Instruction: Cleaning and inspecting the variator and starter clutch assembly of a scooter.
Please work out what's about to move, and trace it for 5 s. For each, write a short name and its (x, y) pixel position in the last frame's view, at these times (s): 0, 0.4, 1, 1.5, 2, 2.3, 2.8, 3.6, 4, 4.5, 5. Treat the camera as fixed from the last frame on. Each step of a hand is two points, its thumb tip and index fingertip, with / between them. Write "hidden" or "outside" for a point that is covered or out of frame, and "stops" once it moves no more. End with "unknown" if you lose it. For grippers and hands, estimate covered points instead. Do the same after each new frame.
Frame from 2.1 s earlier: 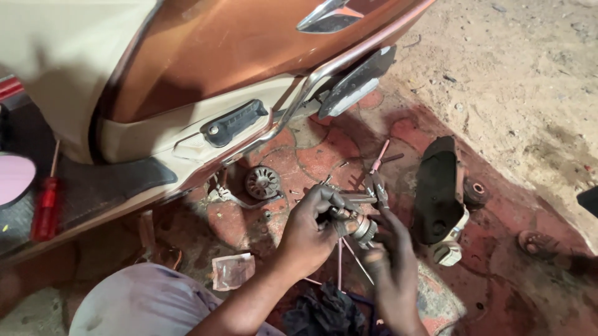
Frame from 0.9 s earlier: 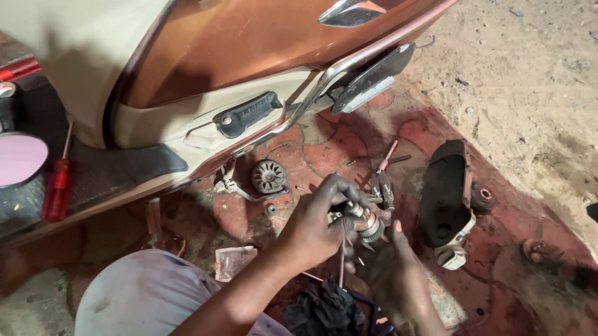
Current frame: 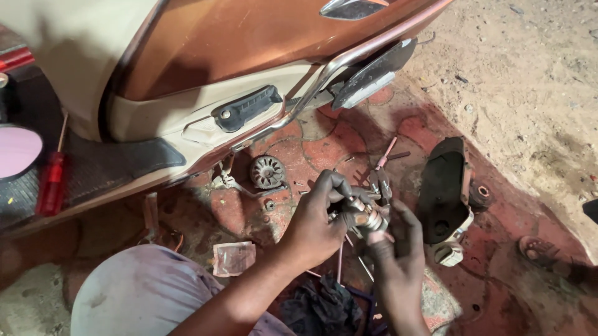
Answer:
metal starter pinion gear assembly: (370, 218) (366, 221) (361, 214) (344, 209) (331, 191) (325, 198) (321, 206) (318, 208) (324, 206) (323, 185) (328, 200)
small oil bottle with nozzle: hidden hidden hidden hidden (387, 261) (384, 251) (322, 192) (302, 188) (322, 189) (360, 215) (326, 200)
left hand: (357, 214)/(348, 194) (355, 213)/(347, 195) (374, 224)/(369, 197) (354, 212)/(346, 198) (342, 198)/(330, 187) (336, 198)/(325, 189) (324, 191)/(319, 190) (322, 196)/(314, 191) (327, 196)/(324, 191) (325, 203)/(324, 184) (332, 213)/(330, 201)
right hand: (370, 238)/(401, 202) (398, 228)/(371, 213) (378, 231)/(367, 204) (344, 234)/(348, 215) (370, 259)/(391, 257) (371, 245)/(384, 240) (363, 194)/(358, 174) (359, 193)/(342, 179) (367, 189)/(371, 165) (376, 226)/(388, 206) (383, 205)/(380, 182)

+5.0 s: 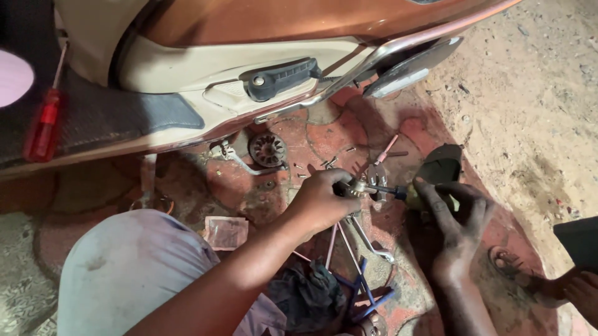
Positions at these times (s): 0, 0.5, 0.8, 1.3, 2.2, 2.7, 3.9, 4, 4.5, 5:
metal starter pinion gear assembly: (353, 191) (351, 196) (352, 197) (350, 189) (291, 133) (269, 136) (357, 213) (355, 213) (332, 208) (313, 202)
small oil bottle with nozzle: (425, 197) (404, 193) (408, 193) (407, 233) (362, 227) (362, 227) hidden hidden hidden hidden
white and green grease pouch: hidden hidden hidden hidden hidden hidden (370, 246) (372, 246) (345, 250) hidden
dark cleaning rag: (306, 296) (306, 296) (306, 296) (306, 296) (311, 318) hidden (345, 300) stops
left hand: (356, 204)/(354, 192) (357, 208)/(355, 193) (356, 208)/(353, 195) (357, 188)/(356, 178) (298, 107)/(308, 116) (284, 107)/(287, 104) (379, 220)/(375, 210) (378, 222)/(373, 213) (348, 223)/(343, 212) (313, 220)/(324, 192)
right hand: (414, 205)/(421, 182) (408, 199)/(405, 180) (411, 200)/(408, 182) (390, 235)/(401, 227) (313, 300)/(308, 288) (239, 228)/(234, 213) (377, 229)/(375, 229) (381, 229)/(384, 221) (367, 242)/(368, 215) (359, 247)/(360, 211)

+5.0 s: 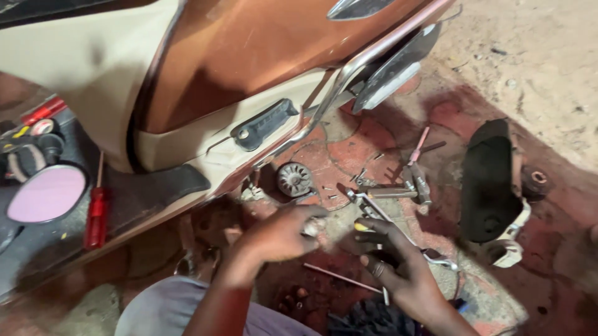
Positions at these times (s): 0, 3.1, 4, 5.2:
metal starter pinion gear assembly: (313, 227) (338, 209) (348, 223) (349, 215)
left hand: (314, 245)/(324, 214) (343, 230)/(337, 214) (345, 202)/(347, 212) (337, 200)/(345, 209)

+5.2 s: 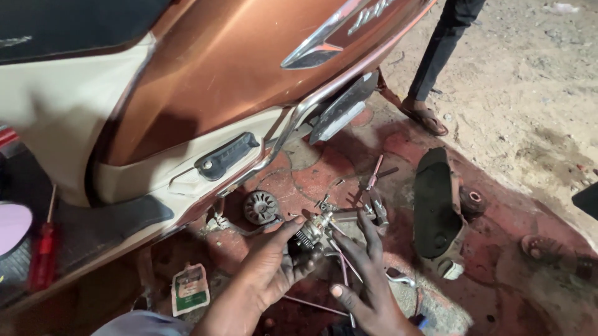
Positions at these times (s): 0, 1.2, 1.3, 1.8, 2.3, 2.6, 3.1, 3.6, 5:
metal starter pinion gear assembly: (311, 233) (324, 248) (321, 245) (324, 245) (322, 234) (324, 234) (331, 241) (324, 237) (321, 243)
left hand: (299, 220)/(308, 227) (322, 233)/(323, 240) (318, 228)/(320, 236) (323, 234)/(323, 243) (308, 226)/(327, 234) (309, 230)/(333, 224) (315, 236)/(333, 207) (306, 233)/(318, 200) (324, 244)/(316, 222)
right hand: (333, 284)/(342, 235) (332, 274)/(332, 229) (331, 280)/(334, 231) (334, 273)/(338, 230) (342, 282)/(349, 235) (413, 266)/(359, 226) (401, 276)/(345, 234) (332, 287)/(358, 225) (334, 288)/(340, 241)

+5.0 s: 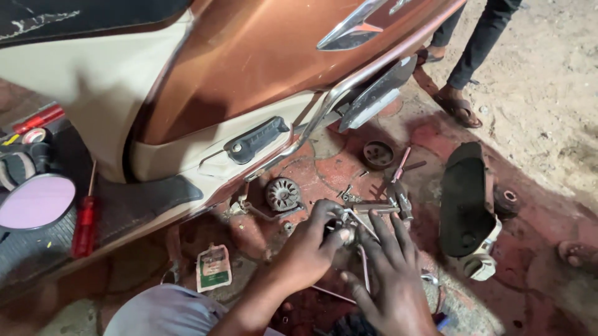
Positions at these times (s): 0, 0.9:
metal starter pinion gear assembly: (342, 231) (356, 235)
right hand: (353, 275)/(362, 229) (382, 245)/(388, 220)

